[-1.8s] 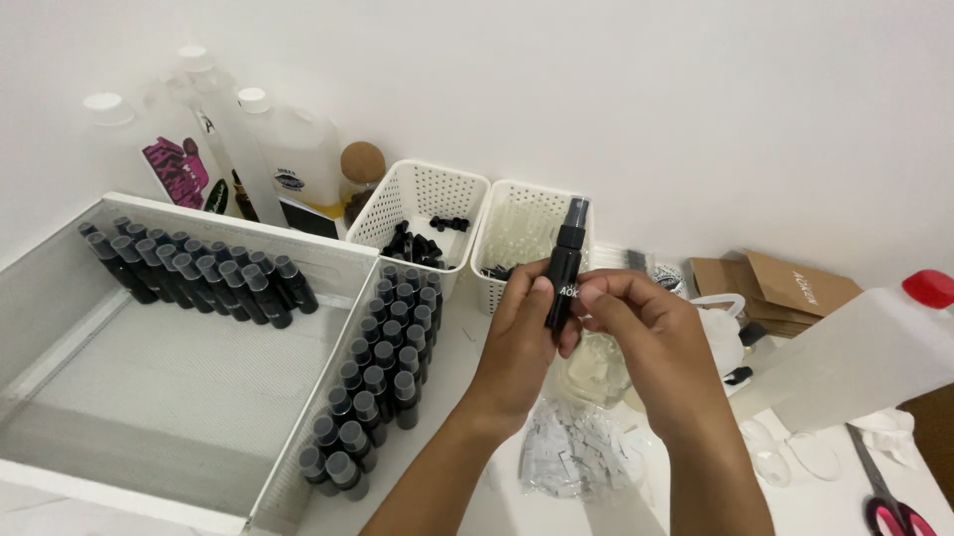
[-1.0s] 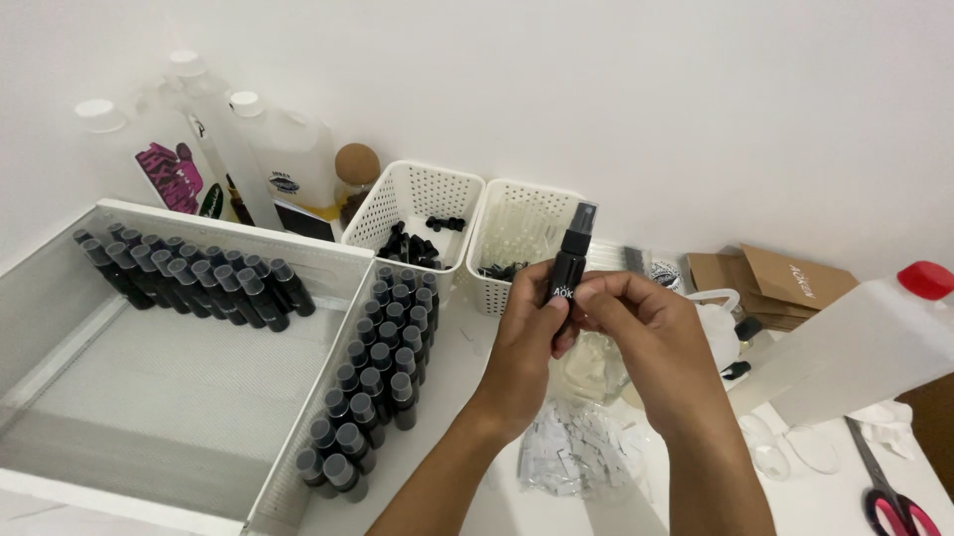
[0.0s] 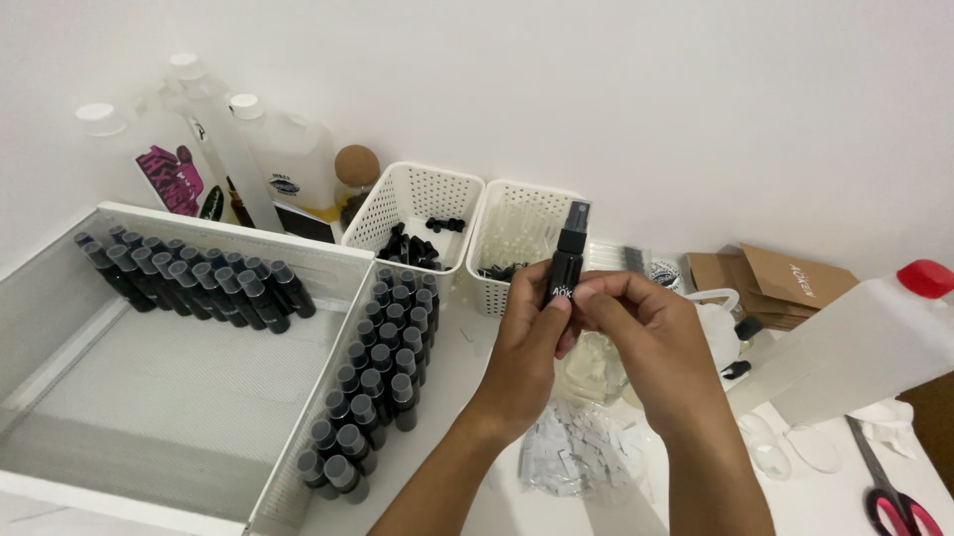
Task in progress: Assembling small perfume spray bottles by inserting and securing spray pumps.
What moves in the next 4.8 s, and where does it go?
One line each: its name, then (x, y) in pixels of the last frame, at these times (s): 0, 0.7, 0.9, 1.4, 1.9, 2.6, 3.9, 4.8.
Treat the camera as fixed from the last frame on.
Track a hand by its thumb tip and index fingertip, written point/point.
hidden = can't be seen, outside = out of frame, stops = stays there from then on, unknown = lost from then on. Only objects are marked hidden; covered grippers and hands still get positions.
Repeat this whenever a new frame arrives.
left hand: (564, 300)/(573, 275) (561, 299)/(572, 276) (561, 299)/(570, 277) (558, 298)/(570, 275) (550, 293)/(561, 265) (547, 294)/(558, 262) (548, 295)/(558, 264) (538, 279)/(578, 277)
right hand: (580, 292)/(570, 305) (579, 292)/(570, 306) (578, 292)/(570, 308) (577, 291)/(570, 303) (596, 283)/(575, 294) (570, 286)/(567, 296) (562, 288)/(562, 273) (583, 291)/(570, 287)

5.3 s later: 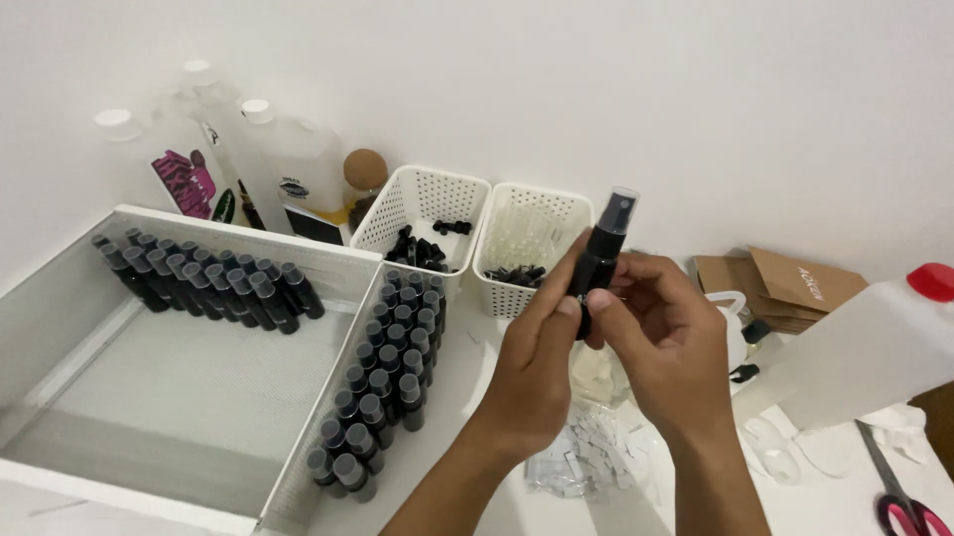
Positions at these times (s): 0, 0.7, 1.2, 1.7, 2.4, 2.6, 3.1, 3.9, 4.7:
black spray bottle with clear cap: (599, 262) (611, 272) (606, 276) (600, 286) (548, 284) (397, 259) (297, 305) hidden (291, 306)
left hand: (573, 301)/(588, 235) (578, 312)/(613, 253) (566, 307)/(610, 262) (561, 302)/(605, 263) (567, 296)/(556, 272) (414, 267)/(394, 235) (293, 313)/(298, 291) (337, 301)/(339, 292) (392, 402)/(420, 401)
right hand: (597, 295)/(605, 272) (592, 305)/(600, 289) (599, 305)/(611, 307) (615, 295)/(623, 303) (549, 328)/(556, 291) (577, 321)/(581, 275) (613, 320)/(609, 283) (627, 316)/(625, 285) (654, 342)/(652, 309)

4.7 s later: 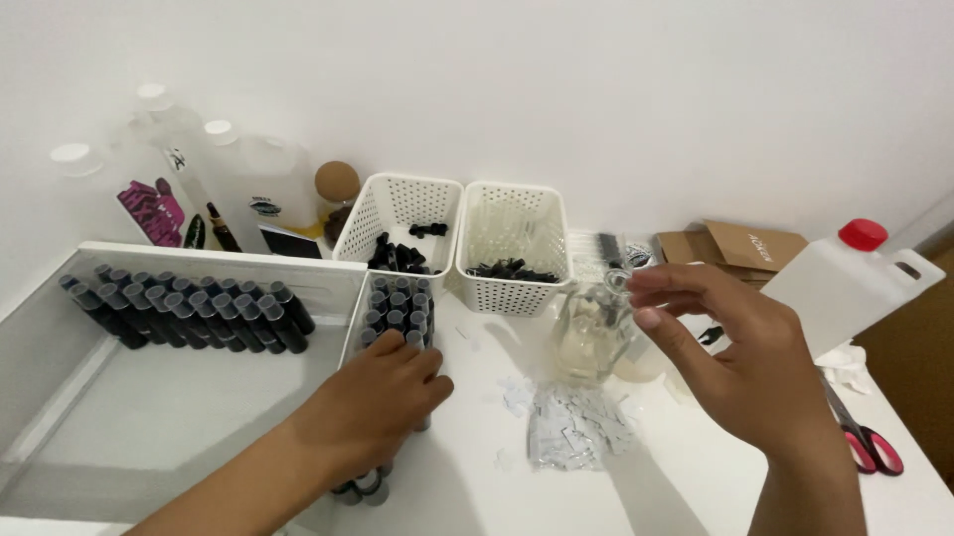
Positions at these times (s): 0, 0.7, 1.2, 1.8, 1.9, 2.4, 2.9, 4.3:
black spray bottle with clear cap: (423, 409) (481, 391) (485, 383) (485, 383) (485, 383) (485, 383) (485, 383) hidden
small clear logo sticker: hidden hidden hidden hidden hidden (640, 424) (591, 380) (596, 277)
left hand: (398, 405)/(425, 401) (468, 391)/(491, 379) (530, 439)/(553, 411) (553, 455)/(556, 441) (553, 457)/(556, 444) (552, 452)/(558, 439) (578, 402)/(574, 374) (585, 288)/(598, 278)
right hand: (642, 316)/(637, 286) (658, 324)/(650, 291) (703, 318)/(703, 346) (619, 439)/(623, 436) (617, 438)/(620, 439) (646, 424)/(650, 428) (608, 397)/(613, 390) (602, 277)/(589, 287)

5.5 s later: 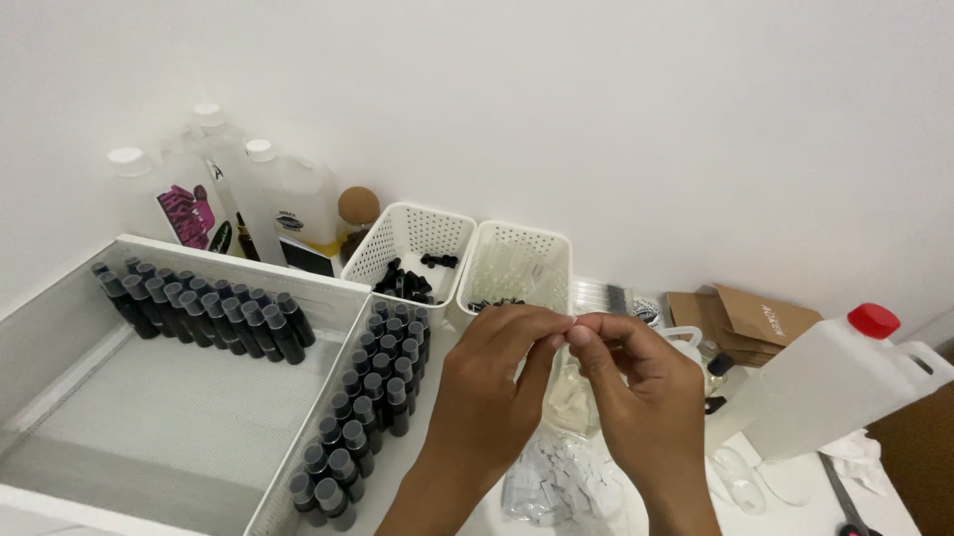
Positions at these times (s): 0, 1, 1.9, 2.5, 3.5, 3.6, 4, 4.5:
small clear logo sticker: (571, 326) (592, 317) (582, 317) (566, 332) (562, 335) (559, 334) (565, 335) (549, 339)
left hand: (554, 335)/(569, 325) (555, 362)/(592, 318) (551, 355)/(583, 321) (556, 338)/(558, 336) (552, 341)/(558, 339) (547, 335)/(554, 342) (568, 344)/(563, 342) (525, 336)/(529, 341)
right hand: (577, 333)/(574, 336) (600, 329)/(591, 325) (593, 333)/(585, 324) (573, 339)/(569, 340) (569, 344)/(564, 352) (568, 342)/(564, 350) (569, 340)/(567, 350) (572, 351)/(569, 360)

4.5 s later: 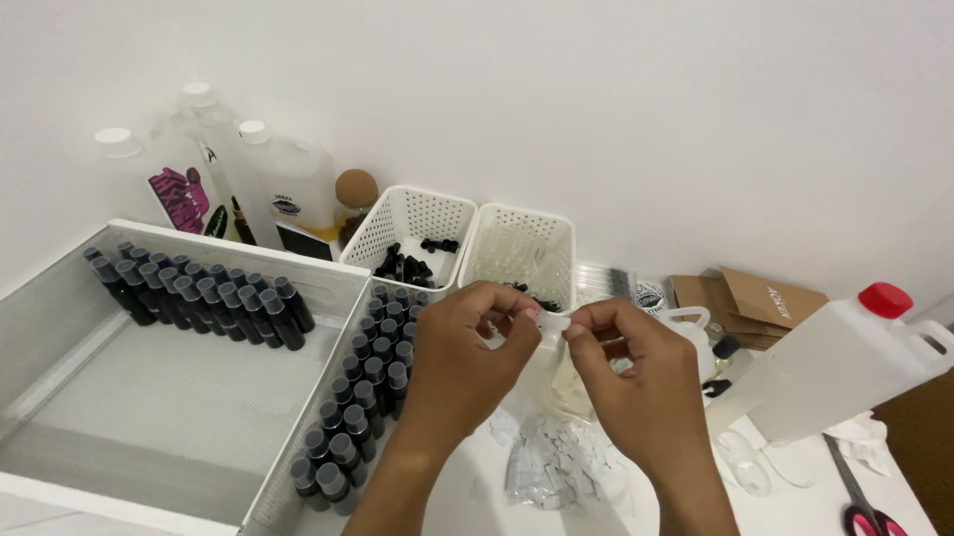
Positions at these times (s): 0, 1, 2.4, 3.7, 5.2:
black spray bottle with clear cap: hidden (465, 412) (465, 412) (465, 412) (513, 275)
small clear logo sticker: (555, 320) (528, 307) (543, 307) (578, 306) (562, 302)
left hand: (530, 317)/(535, 322) (492, 300)/(496, 307) (525, 298)/(527, 316) (495, 414)/(494, 344) (498, 279)/(527, 282)
right hand: (578, 332)/(575, 342) (549, 323)/(542, 330) (561, 321)/(557, 326) (597, 302)/(594, 300) (582, 305)/(572, 305)

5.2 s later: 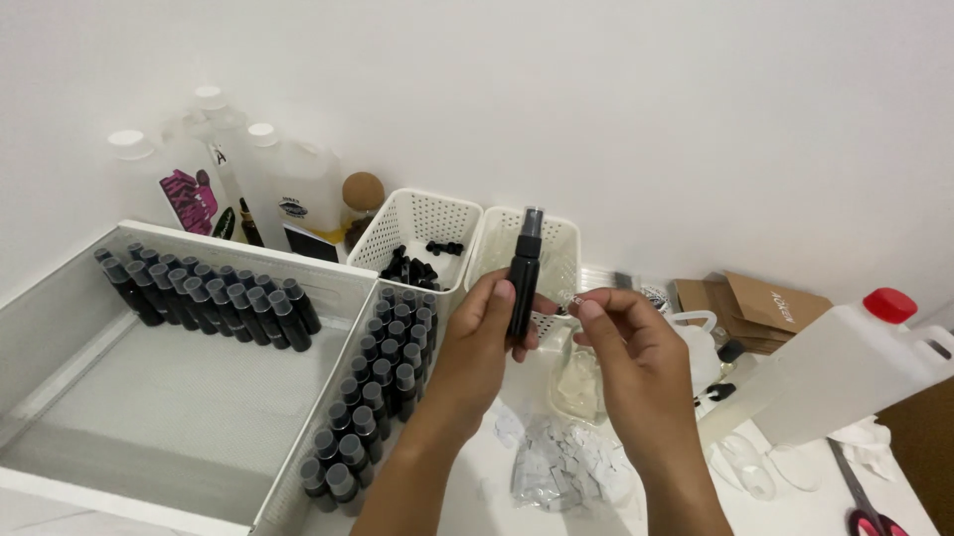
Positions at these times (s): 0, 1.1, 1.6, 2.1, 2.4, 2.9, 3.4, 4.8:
black spray bottle with clear cap: (523, 277) (567, 283) stops
left hand: (507, 281)/(535, 283) (559, 331)/(577, 273) (562, 327)/(581, 272) (561, 319)/(582, 275) (562, 322)/(582, 278) (563, 313)/(578, 276) stops
right hand: (589, 306)/(580, 306) (593, 311)/(582, 308) (584, 315)/(582, 325) (581, 314)/(576, 327) (582, 314)/(576, 325) (580, 315)/(578, 328) (581, 316)/(577, 327) (585, 309)/(582, 316)

